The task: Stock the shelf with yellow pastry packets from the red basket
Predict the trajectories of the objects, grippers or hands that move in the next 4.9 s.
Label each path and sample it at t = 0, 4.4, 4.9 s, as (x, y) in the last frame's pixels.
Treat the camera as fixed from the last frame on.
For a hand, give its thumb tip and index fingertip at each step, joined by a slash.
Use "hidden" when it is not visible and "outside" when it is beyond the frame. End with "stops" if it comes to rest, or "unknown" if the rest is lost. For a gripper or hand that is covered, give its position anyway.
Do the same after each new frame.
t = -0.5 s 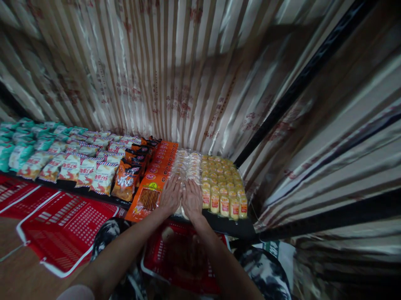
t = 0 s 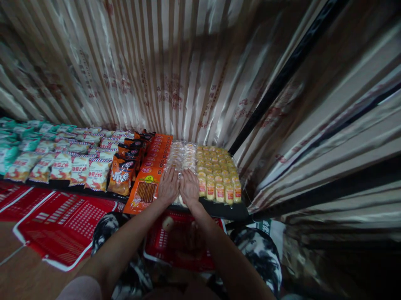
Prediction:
right hand: (182, 179)/(182, 172) (203, 237)/(195, 230) (203, 248)/(199, 236)

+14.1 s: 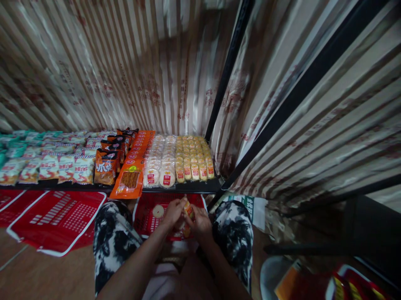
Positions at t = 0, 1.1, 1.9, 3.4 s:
yellow pastry packet with red label: (188, 210) (192, 177) (190, 174) (188, 175)
left hand: (186, 198)/(184, 208) (186, 186)/(191, 185) (187, 185)/(189, 180) (187, 186)/(189, 179)
right hand: (186, 214)/(190, 205) (191, 186)/(194, 176) (190, 184)/(195, 172) (190, 187)/(189, 177)

